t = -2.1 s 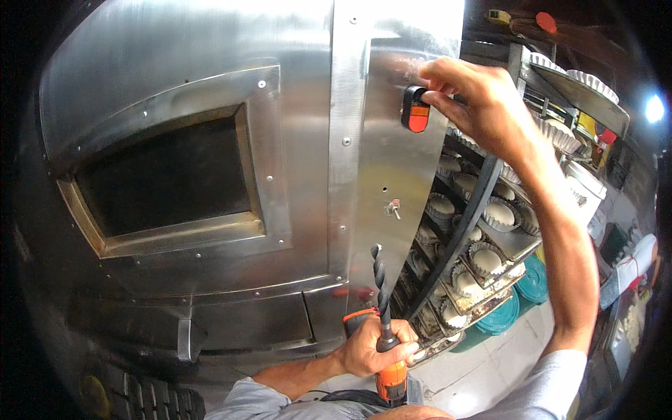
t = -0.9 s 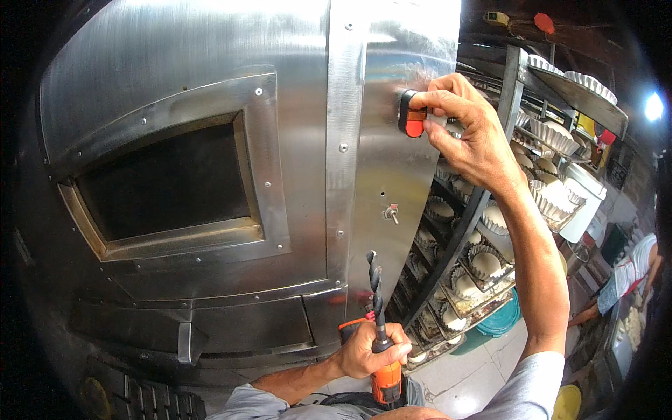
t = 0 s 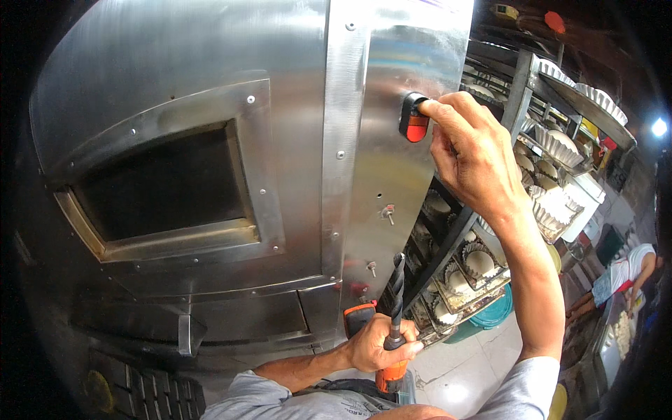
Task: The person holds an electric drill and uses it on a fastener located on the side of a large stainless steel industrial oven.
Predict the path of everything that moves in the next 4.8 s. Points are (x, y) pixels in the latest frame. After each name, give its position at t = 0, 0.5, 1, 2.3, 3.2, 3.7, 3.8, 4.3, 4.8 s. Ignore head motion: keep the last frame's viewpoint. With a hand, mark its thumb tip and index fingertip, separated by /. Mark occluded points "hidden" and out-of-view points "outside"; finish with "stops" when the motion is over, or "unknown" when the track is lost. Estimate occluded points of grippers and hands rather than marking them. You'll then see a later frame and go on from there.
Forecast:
orange and black cordless drill: (391, 359) (376, 363) (370, 365) (365, 372) (369, 371) (364, 371) (363, 373) (360, 372) (358, 369)
left hand: (416, 346)/(407, 353) (398, 359)/(388, 360) (391, 359)/(382, 360) (388, 365)/(380, 368) (390, 362)/(382, 364) (385, 362)/(378, 366) (384, 363)/(377, 367) (381, 365)/(374, 369) (378, 359)/(372, 363)
right hand: (440, 133)/(431, 110) (465, 144)/(471, 136) (435, 133)/(424, 109) (448, 130)/(426, 106) (452, 130)/(432, 114) (436, 134)/(429, 111) (445, 128)/(434, 107) (446, 132)/(434, 106) (429, 102)/(435, 92)

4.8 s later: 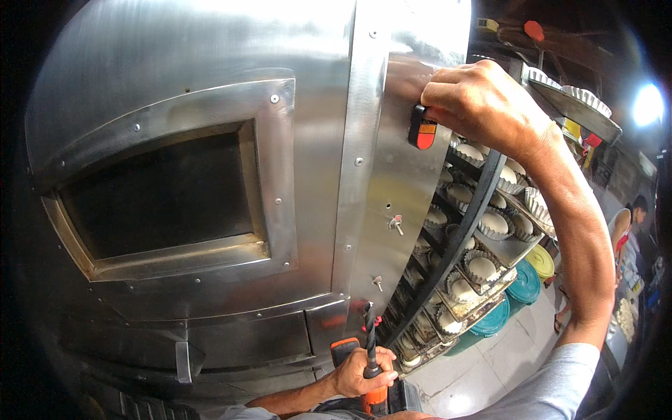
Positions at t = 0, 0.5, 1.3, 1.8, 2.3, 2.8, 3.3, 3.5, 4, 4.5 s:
orange and black cordless drill: (373, 385) (384, 389) (531, 322) (594, 232) (595, 211) (592, 203) (521, 379) outside outside outside
left hand: (392, 373)/(386, 378) (402, 378)/(395, 383) (548, 303)/(537, 287) (577, 190)/(585, 182) (555, 159)/(583, 162) (560, 162)/(586, 162) (526, 369)/(537, 344) (503, 416)/(517, 397) unknown
right hand: (433, 111)/(440, 101) (482, 146)/(478, 134) (485, 346)/(514, 313) (564, 269)/(571, 238) (571, 250)/(574, 230) (570, 250)/(576, 223) (478, 397)/(505, 362) outside/(479, 413) outside unknown

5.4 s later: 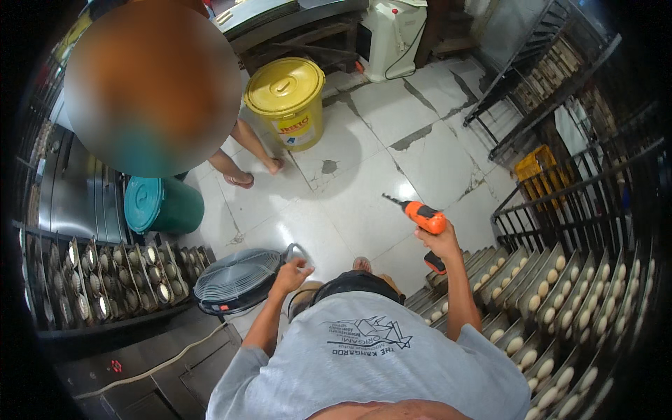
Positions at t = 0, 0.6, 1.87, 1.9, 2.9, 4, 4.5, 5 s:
orange and black cordless drill: (424, 218) (450, 156) (338, 270) (327, 284) hidden hidden hidden hidden
left hand: (312, 269)/(303, 263) (343, 171)/(335, 177) (379, 276)/(376, 281) (370, 286)/(367, 290) unknown
right hand: (416, 233)/(420, 226) (447, 162)/(450, 159) (359, 265)/(336, 273) (349, 279)/(324, 288) (89, 384)/(76, 370) unknown

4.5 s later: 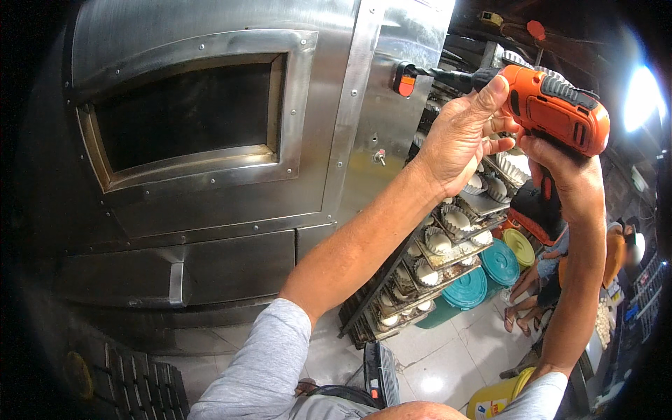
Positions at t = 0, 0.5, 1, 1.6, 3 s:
orange and black cordless drill: (546, 110) (547, 109) (547, 113) (543, 121) (535, 276)
left hand: (494, 79)/(517, 90) (491, 76)/(515, 83) (493, 84)/(520, 99) (492, 93)/(515, 104) (532, 254)/(535, 241)
right hand: (528, 141)/(527, 131) (528, 140)/(528, 129) (529, 147)/(527, 137) (523, 151)/(522, 140) (507, 291)/(514, 268)

